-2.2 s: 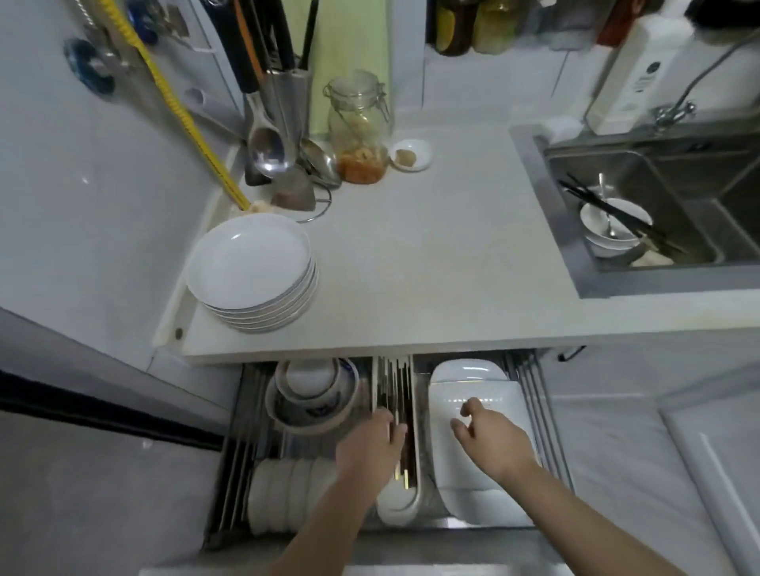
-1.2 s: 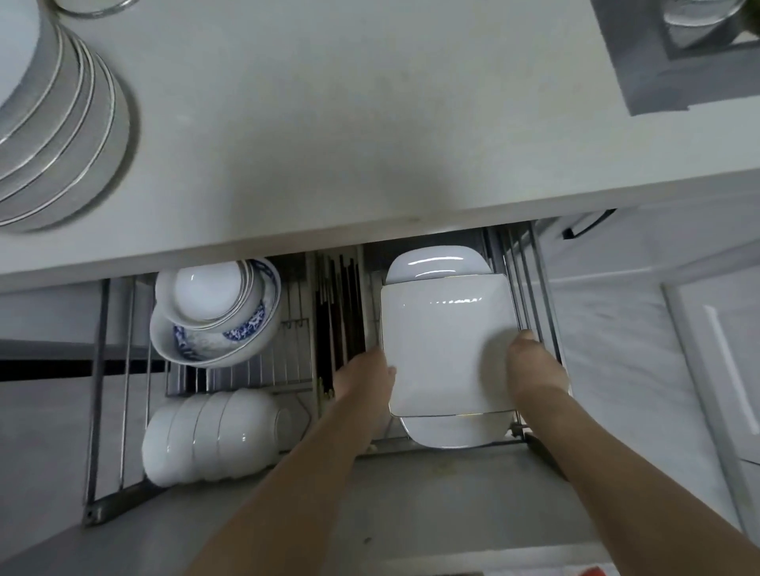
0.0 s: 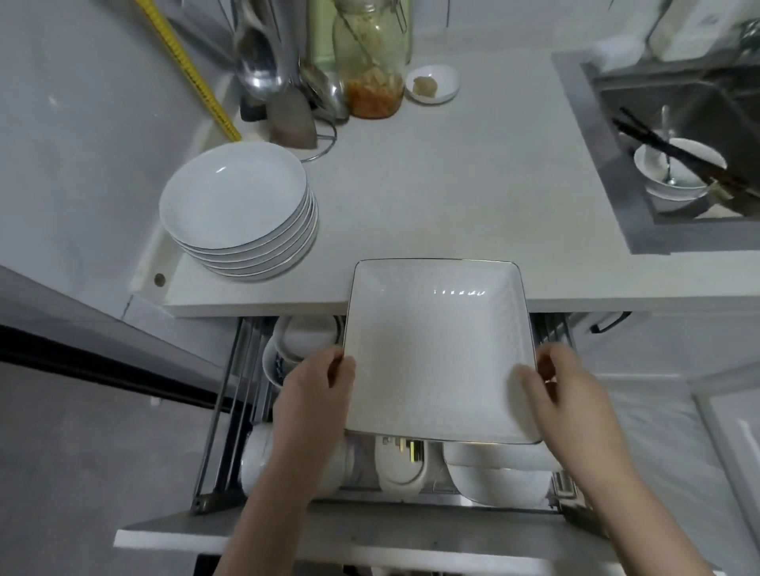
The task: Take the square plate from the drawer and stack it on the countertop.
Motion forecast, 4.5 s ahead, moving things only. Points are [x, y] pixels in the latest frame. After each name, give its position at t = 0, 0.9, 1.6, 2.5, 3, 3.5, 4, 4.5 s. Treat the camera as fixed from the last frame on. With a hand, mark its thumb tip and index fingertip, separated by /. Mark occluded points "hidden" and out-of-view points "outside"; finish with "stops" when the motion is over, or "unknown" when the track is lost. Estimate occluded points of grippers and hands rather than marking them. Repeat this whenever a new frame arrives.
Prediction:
white square plate: [439, 350] [410, 223] [409, 220] [409, 220] [409, 220] [409, 220] [409, 220] hidden
white square plate: [499, 455] [499, 455] [499, 455] [498, 408] [496, 409] [470, 404] [455, 383] [407, 233]
left hand: [350, 357]/[355, 373] [336, 236]/[338, 250] [353, 278]/[332, 257] [450, 421]/[437, 425] [436, 421]/[428, 417] [395, 427]/[399, 431] [352, 418]/[364, 407] [317, 268]/[325, 276]
right hand: [521, 363]/[532, 367] [482, 227]/[489, 232] [482, 260]/[484, 266] [560, 445]/[561, 436] [564, 446]/[565, 433] [538, 438]/[548, 441] [552, 415]/[556, 415] [498, 260]/[496, 262]

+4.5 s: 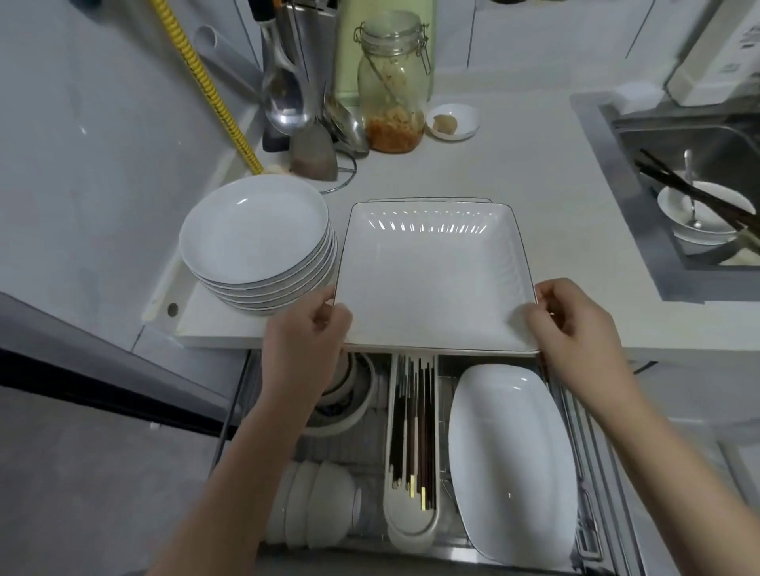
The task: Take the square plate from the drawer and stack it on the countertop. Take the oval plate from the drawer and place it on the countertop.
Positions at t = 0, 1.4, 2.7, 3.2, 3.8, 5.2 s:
white square plate: [435, 277] [428, 251] stops
white oval plate: [512, 463] [512, 463] [506, 458] [509, 466] [552, 494] [690, 274]
left hand: [336, 308]/[345, 316] [441, 421]/[427, 393] [453, 455]/[450, 460] [448, 440]/[450, 456] [449, 472]/[456, 500] [570, 259]/[566, 253]
right hand: [528, 306]/[526, 309] [542, 400]/[542, 380] [570, 485]/[579, 472] [580, 476]/[586, 474] [641, 500]/[643, 512] outside

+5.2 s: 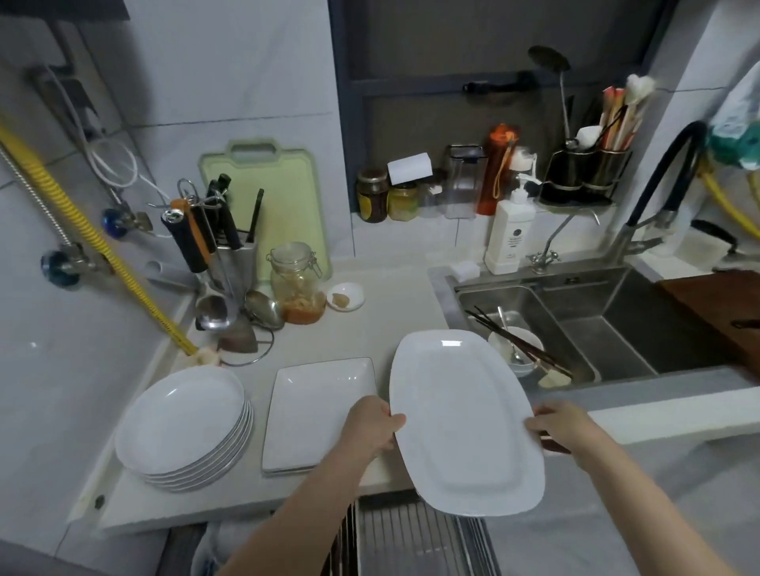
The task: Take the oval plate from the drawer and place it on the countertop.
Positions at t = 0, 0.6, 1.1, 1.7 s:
white oval plate: [465, 422] [451, 379] stops
left hand: [398, 421]/[386, 424] [393, 394]/[391, 396] [400, 396]/[405, 396] [407, 399]/[408, 394]
right hand: [532, 429]/[528, 428] [498, 388]/[497, 385] [495, 394]/[492, 389] [492, 389]/[487, 384]

